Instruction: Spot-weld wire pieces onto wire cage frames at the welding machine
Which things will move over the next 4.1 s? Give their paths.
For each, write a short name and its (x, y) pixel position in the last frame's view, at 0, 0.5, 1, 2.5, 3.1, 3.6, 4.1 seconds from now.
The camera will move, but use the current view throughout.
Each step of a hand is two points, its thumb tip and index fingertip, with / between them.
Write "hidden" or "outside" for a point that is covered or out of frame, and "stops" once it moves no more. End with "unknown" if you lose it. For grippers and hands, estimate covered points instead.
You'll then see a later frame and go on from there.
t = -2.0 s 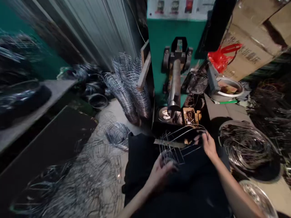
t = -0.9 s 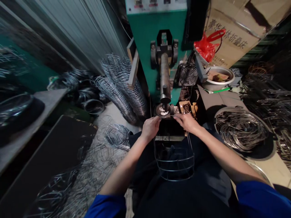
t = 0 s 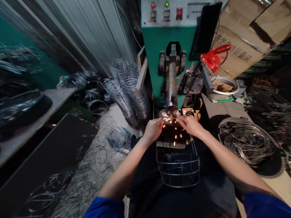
wire cage frame with long loop handles: (178, 159) (178, 160) (180, 166) (164, 133) (160, 131) (157, 126) (156, 124)
left hand: (162, 122)/(164, 126) (162, 122)/(164, 126) (163, 126)/(163, 123) (169, 149)/(157, 140) (164, 146)/(154, 137) (162, 141)/(151, 133) (161, 138)/(151, 131)
right hand: (177, 120)/(176, 122) (177, 120)/(176, 123) (189, 129)/(187, 130) (250, 176)/(252, 181) (178, 131)/(174, 129) (174, 127)/(171, 125) (173, 123)/(170, 122)

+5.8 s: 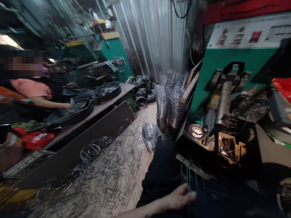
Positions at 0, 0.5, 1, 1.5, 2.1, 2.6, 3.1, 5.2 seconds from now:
wire cage frame with long loop handles: hidden (188, 175) (190, 145) (193, 144) (193, 137) (192, 135) (193, 133) hidden

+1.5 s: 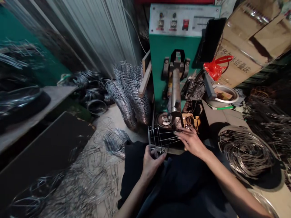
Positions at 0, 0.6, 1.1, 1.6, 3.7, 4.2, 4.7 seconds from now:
wire cage frame with long loop handles: (160, 138) (158, 132) (157, 129) (157, 127) hidden hidden hidden
U-shaped wire piece: hidden hidden hidden hidden hidden (227, 129) (188, 136)
left hand: (165, 153)/(156, 148) (164, 145)/(155, 141) (163, 142)/(154, 139) (162, 140)/(154, 137) unknown
right hand: (180, 138)/(174, 135) (176, 131)/(173, 131) (175, 129)/(171, 128) (179, 126)/(178, 126) (229, 151)/(230, 150) (237, 129)/(231, 129) (200, 134)/(208, 143)

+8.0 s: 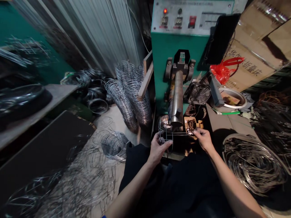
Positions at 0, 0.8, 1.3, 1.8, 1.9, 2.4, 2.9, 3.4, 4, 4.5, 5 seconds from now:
curved wire cage frame: (165, 134) (170, 133) (168, 132) (165, 146) (163, 146) (163, 147) (164, 144) (164, 142) stops
U-shaped wire piece: (185, 133) (188, 133) (187, 134) (185, 152) (188, 152) hidden hidden hidden hidden hidden hidden
U-shaped wire piece: hidden hidden hidden (211, 135) (203, 139) (189, 142) (187, 143) (187, 141) (188, 138) (186, 138) (186, 137)
left hand: (171, 141)/(164, 132) (180, 146)/(167, 135) (177, 145)/(166, 135) (172, 166)/(160, 147) (170, 165)/(158, 147) (171, 166)/(159, 146) (170, 161)/(159, 144) (171, 159)/(159, 143) (172, 161)/(159, 144) (172, 159)/(159, 143) (172, 157)/(159, 141)
right hand: (193, 131)/(201, 137) (230, 151)/(230, 151) (241, 159)/(244, 162) (223, 138)/(218, 143) (219, 142)/(216, 148) (207, 145)/(210, 153) (200, 139)/(203, 146) (201, 136)/(203, 143) (204, 137)/(207, 145) (199, 137)/(201, 143) (197, 134)/(200, 141)

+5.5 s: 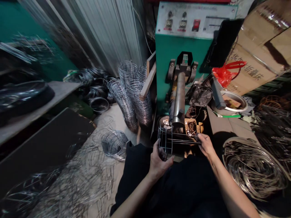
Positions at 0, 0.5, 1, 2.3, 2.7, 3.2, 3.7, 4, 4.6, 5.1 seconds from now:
curved wire cage frame: (165, 140) (167, 139) (163, 156) (166, 140) (167, 140) (167, 138) (167, 140) (165, 135) (167, 134) (167, 132)
left hand: (173, 156)/(160, 139) (173, 154)/(161, 138) (167, 180)/(155, 146) (169, 149)/(160, 136) (171, 145)/(162, 132) (170, 142)/(163, 131) (171, 150)/(164, 138) (169, 148)/(163, 137) (170, 143)/(163, 132) (169, 140)/(163, 130)
right hand: (197, 134)/(198, 140) (198, 133)/(200, 140) (201, 149)/(201, 155) (190, 137)/(197, 142) (190, 133)/(198, 138) (190, 130)/(198, 135) (194, 138)/(198, 144) (191, 137)/(196, 144) (190, 132)/(196, 139) (189, 130)/(195, 136)

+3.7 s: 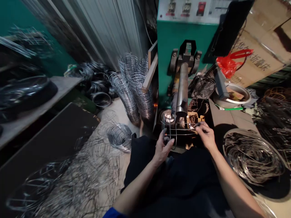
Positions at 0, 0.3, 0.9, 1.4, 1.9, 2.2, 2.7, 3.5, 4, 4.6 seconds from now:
curved wire cage frame: (170, 130) (168, 126) (169, 125) (169, 123) (176, 161) (180, 198) (173, 195) (179, 184) (181, 181) (182, 182)
left hand: (173, 139)/(167, 129) (172, 138)/(165, 127) (172, 133)/(166, 123) (172, 130)/(166, 122) (170, 171)/(171, 162) (169, 152)/(169, 144) (171, 144)/(173, 138) (168, 131)/(169, 130) (167, 127)/(168, 128) (167, 127)/(167, 128)
right hand: (196, 128)/(200, 134) (193, 127)/(198, 134) (192, 123)/(198, 129) (192, 121)/(197, 127) (210, 143)/(207, 139) (184, 145)/(182, 147) (192, 150)/(188, 144) (185, 131)/(181, 130) (185, 127)/(181, 126) (185, 126)/(182, 129)

